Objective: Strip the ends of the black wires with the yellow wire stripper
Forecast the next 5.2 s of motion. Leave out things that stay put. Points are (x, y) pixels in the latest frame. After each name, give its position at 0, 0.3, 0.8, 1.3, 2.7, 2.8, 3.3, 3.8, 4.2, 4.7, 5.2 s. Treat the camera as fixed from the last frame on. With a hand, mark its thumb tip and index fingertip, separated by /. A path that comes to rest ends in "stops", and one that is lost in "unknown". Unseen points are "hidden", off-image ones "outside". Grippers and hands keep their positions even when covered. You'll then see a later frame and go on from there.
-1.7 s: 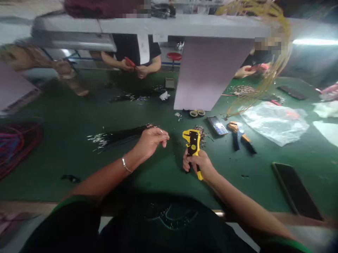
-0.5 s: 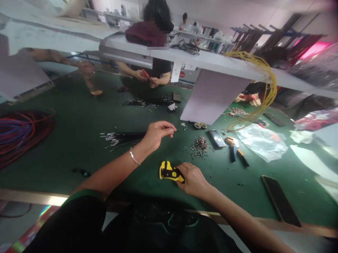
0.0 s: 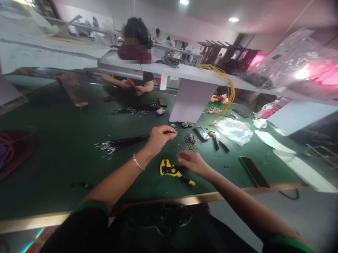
yellow and black wire stripper: (174, 171) (174, 171) (174, 171) (174, 171) (174, 171) (174, 171) (174, 171) (174, 171) (174, 172) (184, 146) (185, 140)
thin black wire: (176, 134) (181, 139) (182, 144) (183, 141) (178, 145) (179, 151) (164, 148) (163, 149) (164, 147) (162, 141) (171, 140)
left hand: (177, 135)/(177, 134) (180, 139)/(180, 138) (184, 142)/(181, 141) (182, 138)/(181, 138) (174, 147)/(178, 143) (176, 150)/(178, 151) (165, 145)/(164, 147) (163, 147)/(163, 147) (164, 145)/(163, 146) (162, 140)/(162, 140) (172, 138)/(172, 140)
right hand: (178, 160)/(177, 158) (185, 141)/(181, 144) (183, 148)/(183, 151) (183, 144)/(182, 148) (181, 151)/(182, 154) (180, 153)/(180, 155) (180, 153)/(178, 152) (187, 156)/(184, 154) (182, 178)/(178, 169) (189, 148)/(182, 149) (190, 151)/(181, 143)

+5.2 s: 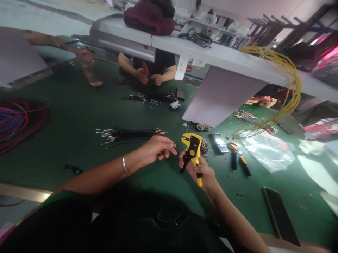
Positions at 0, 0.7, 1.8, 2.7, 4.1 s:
yellow and black wire stripper: (193, 153) (188, 156) hidden (181, 167) (184, 157)
thin black wire: (175, 147) (176, 152) (177, 156) hidden (179, 158)
left hand: (176, 145)/(176, 147) (176, 151)/(176, 151) (179, 159)/(179, 160) (175, 165)/(175, 168) (178, 160)/(179, 161)
right hand: (194, 170)/(185, 155) (181, 170)/(177, 157) unknown

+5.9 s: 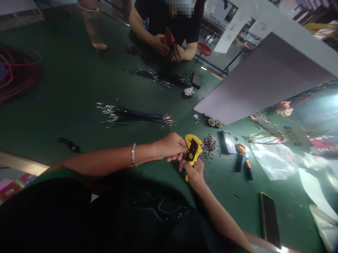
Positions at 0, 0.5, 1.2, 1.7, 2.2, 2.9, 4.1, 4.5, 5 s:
yellow and black wire stripper: (192, 154) (193, 152) (192, 150) (191, 150) (200, 151) (186, 150) (181, 151) stops
thin black wire: (186, 149) (189, 148) (192, 147) (191, 147) (191, 143) hidden hidden hidden hidden
left hand: (187, 150)/(184, 155) (188, 150)/(191, 149) (195, 147)/(191, 147) (194, 147)/(188, 147) (186, 139)/(189, 140) (181, 150)/(180, 157) (185, 154)/(184, 153) (186, 154)/(186, 153) (187, 154)/(187, 151)
right hand: (182, 159)/(182, 162) (184, 158)/(184, 158) (184, 158)/(185, 157) (184, 159)/(184, 158) (191, 157)/(191, 156) (186, 161)/(189, 161) (184, 161)/(184, 158) stops

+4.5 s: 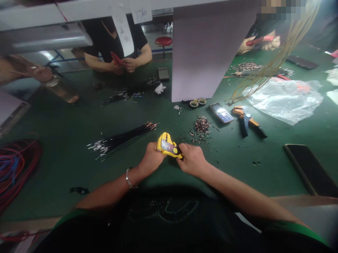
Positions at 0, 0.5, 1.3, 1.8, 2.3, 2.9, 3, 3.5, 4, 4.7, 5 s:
yellow and black wire stripper: (172, 149) (174, 148) (177, 145) (187, 139) (187, 137) (185, 142) (184, 142) (183, 144) (181, 146) stops
left hand: (172, 152)/(171, 151) (173, 151)/(173, 148) (172, 149)/(171, 150) (169, 145)/(167, 147) (168, 144)/(171, 144) (168, 144)/(170, 145) (169, 145)/(170, 146) (173, 146)/(173, 150) (173, 149)/(172, 154) (174, 153)/(174, 154) (174, 155)/(175, 155)
right hand: (180, 157)/(179, 153) (180, 157)/(179, 153) (178, 160)/(176, 156) (183, 152)/(182, 148) (187, 154)/(181, 147) (184, 158)/(177, 150) (183, 159)/(177, 150) (181, 160)/(176, 154) (179, 163)/(174, 157) (179, 162)/(179, 159) (181, 162)/(183, 160)

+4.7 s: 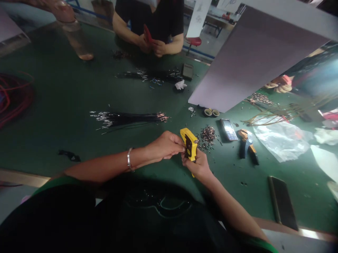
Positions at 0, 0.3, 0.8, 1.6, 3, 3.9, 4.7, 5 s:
yellow and black wire stripper: (190, 148) (188, 148) (187, 152) (191, 145) (189, 145) (184, 158) stops
thin black wire: (184, 148) (183, 149) (183, 149) (184, 150) (184, 141) (183, 148) (185, 154) (184, 155)
left hand: (185, 150)/(186, 151) (185, 152)/(187, 152) (183, 153)/(182, 154) (183, 150)/(183, 150) (187, 141)/(184, 144) (180, 149)/(180, 156) (183, 156)/(181, 162) (183, 157)/(181, 162)
right hand: (184, 159)/(185, 157) (185, 160)/(188, 159) (187, 162)/(190, 159) (188, 158)/(187, 154) (187, 150)/(187, 146) (190, 153)/(185, 144) (188, 156)/(185, 157) (188, 157)/(186, 159)

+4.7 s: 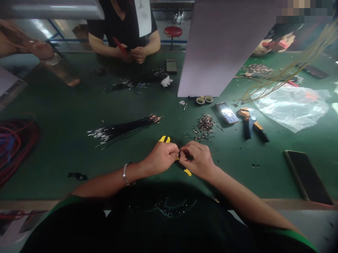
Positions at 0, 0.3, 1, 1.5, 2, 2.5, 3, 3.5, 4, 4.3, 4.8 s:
left hand: (177, 154)/(176, 161) (177, 155)/(177, 161) (178, 156)/(176, 162) (178, 156)/(175, 162) (177, 156)/(174, 163) (177, 156)/(174, 163) (177, 156)/(176, 162) (180, 152)/(178, 153) (181, 151)/(179, 154) (180, 151)/(180, 156) (180, 153)/(182, 154)
right hand: (183, 152)/(180, 155) (183, 153)/(181, 156) (186, 153)/(182, 157) (186, 152)/(183, 156) (187, 152)/(183, 157) (187, 152)/(184, 157) (187, 152)/(184, 156) (185, 147)/(184, 147) stops

